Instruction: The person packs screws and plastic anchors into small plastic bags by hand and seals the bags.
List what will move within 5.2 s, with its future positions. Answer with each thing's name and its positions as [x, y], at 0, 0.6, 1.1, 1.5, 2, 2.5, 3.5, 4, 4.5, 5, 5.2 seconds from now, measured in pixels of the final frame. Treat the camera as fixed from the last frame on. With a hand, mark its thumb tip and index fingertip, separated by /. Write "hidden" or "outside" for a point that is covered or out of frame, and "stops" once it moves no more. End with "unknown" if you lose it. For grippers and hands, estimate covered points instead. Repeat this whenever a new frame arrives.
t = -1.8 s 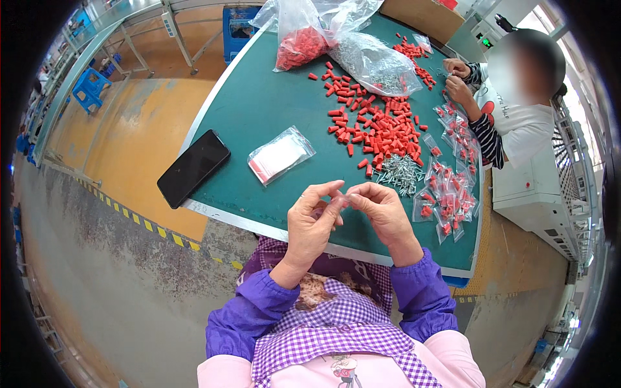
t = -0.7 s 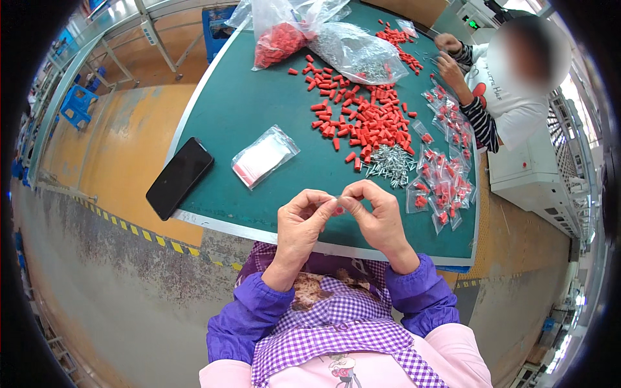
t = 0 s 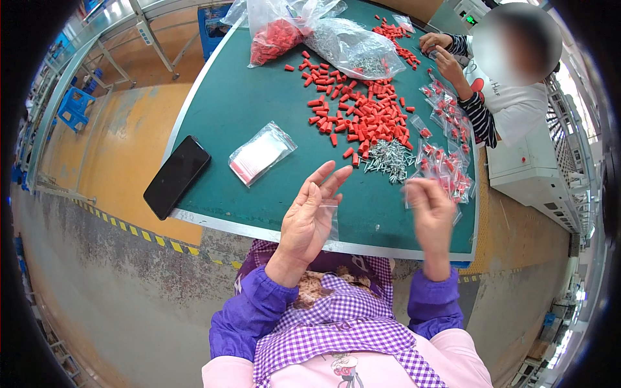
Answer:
small clear zip bag: [328, 221] [337, 228] [329, 222] [327, 217] [329, 207] [324, 205] [324, 201] [329, 196] [319, 195] [315, 190] [310, 184]
left hand: [313, 182]/[330, 165] [332, 207]/[339, 203] [330, 211]/[327, 216] [332, 209]/[327, 211] [336, 204]/[332, 191] [335, 202]/[331, 192] [334, 201]/[329, 189] [336, 197]/[332, 187] [326, 194]/[321, 185] [323, 189]/[318, 180] [317, 184]/[312, 175]
right hand: [410, 190]/[409, 184] [343, 212]/[342, 212] [380, 172]/[373, 165] [373, 169]/[373, 163] [374, 173]/[374, 169] [372, 169]/[374, 164] [370, 168]/[370, 164] [342, 193]/[341, 186] [328, 135]/[327, 121] [336, 129]/[333, 126] [338, 132]/[335, 128]

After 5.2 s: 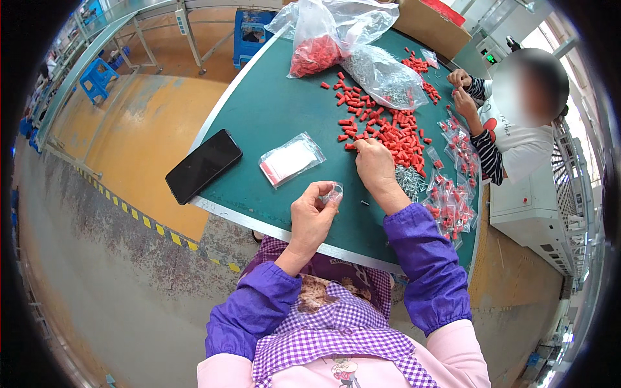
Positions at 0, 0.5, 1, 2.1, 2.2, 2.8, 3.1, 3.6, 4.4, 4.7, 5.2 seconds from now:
small clear zip bag: [332, 195] [341, 192] [340, 202] [353, 212] [355, 212] [425, 219] [423, 218] hidden hidden hidden hidden
pile of small bags filled with red anchors and screws: [451, 204] [451, 204] [451, 204] [451, 204] [451, 204] [451, 204] [459, 205] [470, 213] [479, 224] [491, 244] hidden
pinch of red plastic anchors: [350, 146] [340, 190] hidden [357, 215] [357, 217] [421, 226] hidden hidden hidden hidden hidden
left hand: [339, 195]/[335, 187] [344, 193]/[339, 187] [349, 202]/[347, 188] [350, 209]/[351, 211] [351, 209]/[351, 210] [354, 220]/[355, 218] [353, 219]/[355, 220] [349, 219]/[350, 219] [335, 213]/[336, 215] stops
right hand: [361, 152]/[359, 148] [347, 188]/[341, 180] [345, 195]/[346, 192] [366, 202]/[366, 206] [365, 204]/[365, 207] [431, 215]/[434, 215] [419, 213]/[432, 198] [440, 197]/[449, 183] [447, 187]/[451, 182] [475, 214]/[477, 212] [491, 228]/[493, 224]

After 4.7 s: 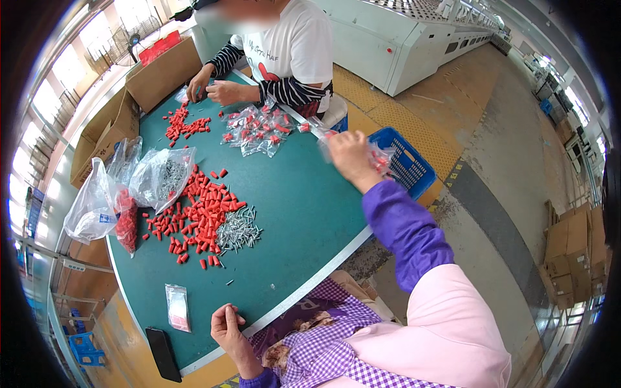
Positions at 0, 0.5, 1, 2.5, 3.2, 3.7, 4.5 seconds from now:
clear plastic packet of empty zip bags: [178, 307] [178, 307] [181, 299] [202, 315] [210, 312] [215, 311] [216, 312]
left hand: [227, 308]/[230, 306] [228, 310]/[232, 308] [193, 299]/[162, 296] [194, 321]/[199, 308] [198, 326]/[200, 315] [205, 323]/[207, 312] [213, 321]/[206, 309]
right hand: [333, 146]/[333, 141] [357, 136]/[355, 131] [214, 268]/[207, 263] [222, 318]/[214, 317] [227, 299]/[215, 299] [231, 311]/[216, 304] [232, 305]/[222, 300]

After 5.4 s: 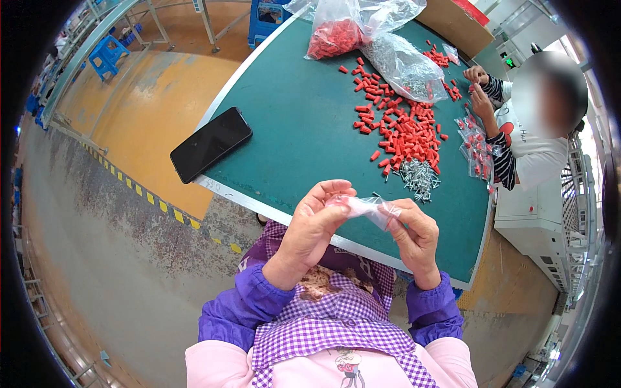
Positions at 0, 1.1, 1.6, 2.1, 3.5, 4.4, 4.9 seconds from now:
clear plastic packet of empty zip bags: [366, 210] [362, 216] [364, 220] [362, 224] [366, 223] [367, 216] [344, 193]
stack of empty red-striped zip bags: hidden hidden hidden hidden hidden [373, 215] [386, 192]
left hand: [345, 208]/[348, 186] [342, 211]/[346, 195] [351, 219]/[352, 205] [347, 210]/[351, 206] [352, 220]/[352, 206] [343, 203]/[354, 202] [340, 200]/[338, 184]
right hand: [383, 223]/[385, 208] [392, 227]/[380, 216] [380, 227]/[374, 217] [381, 231]/[370, 214] [380, 237]/[375, 219] [378, 226]/[375, 213] [395, 197]/[391, 188]

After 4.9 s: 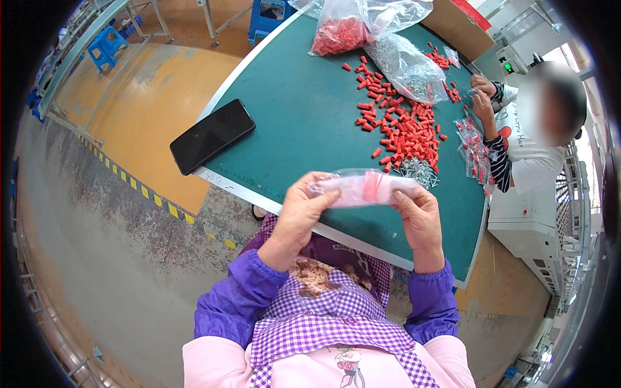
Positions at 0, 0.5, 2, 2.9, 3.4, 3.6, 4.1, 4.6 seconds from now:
clear plastic packet of empty zip bags: [344, 189] [295, 143] stops
stack of empty red-striped zip bags: [388, 189] [381, 168] [347, 198] [349, 221] [342, 227] [341, 226] [340, 229] [350, 217]
left hand: [342, 196]/[340, 180] [327, 165]/[303, 130] [333, 165]/[347, 165] [360, 198]/[363, 198] [355, 198]/[352, 201] [355, 198]/[351, 202] [358, 211]/[355, 208] [373, 217]/[366, 210]
right hand: [396, 194]/[392, 185] [392, 174]/[386, 166] [366, 186]/[364, 181] [370, 209]/[363, 210] [420, 202]/[420, 195] [420, 201]/[420, 198] [406, 193]/[409, 190] [422, 167]/[424, 166]

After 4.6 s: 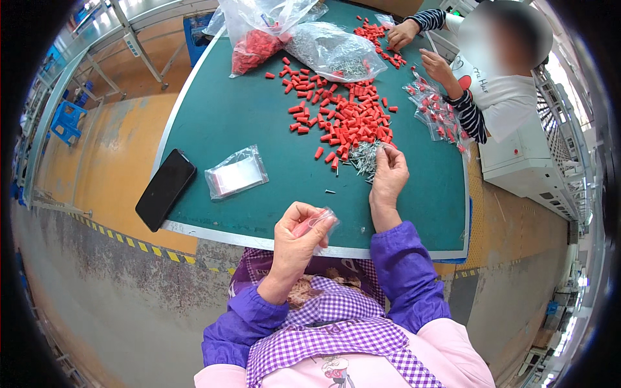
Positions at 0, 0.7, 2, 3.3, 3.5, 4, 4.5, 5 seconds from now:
stack of empty red-striped zip bags: [306, 228] [303, 222] [303, 217] [289, 225] [283, 218] [284, 206] [289, 206] [291, 211]
small clear zip bag: [327, 223] [322, 216] [317, 219] [310, 224] [302, 218] [298, 207] [301, 201] [311, 210]
pinch of red plastic anchors: hidden hidden [317, 167] [321, 168] [317, 171] [306, 181] [298, 198] [315, 209]
left hand: [330, 220]/[321, 216] [329, 213]/[320, 215] [326, 213]/[321, 206] [318, 215]/[304, 216] [311, 211]/[297, 206] [304, 200]/[302, 191] [307, 196]/[303, 184] [312, 202]/[310, 183]
right hand: [379, 148]/[382, 146] [368, 151]/[369, 147] [330, 213]/[325, 202] [316, 173]/[319, 153] [322, 167]/[321, 153] [309, 182]/[312, 174] [311, 198]/[311, 192] [322, 186]/[317, 181]

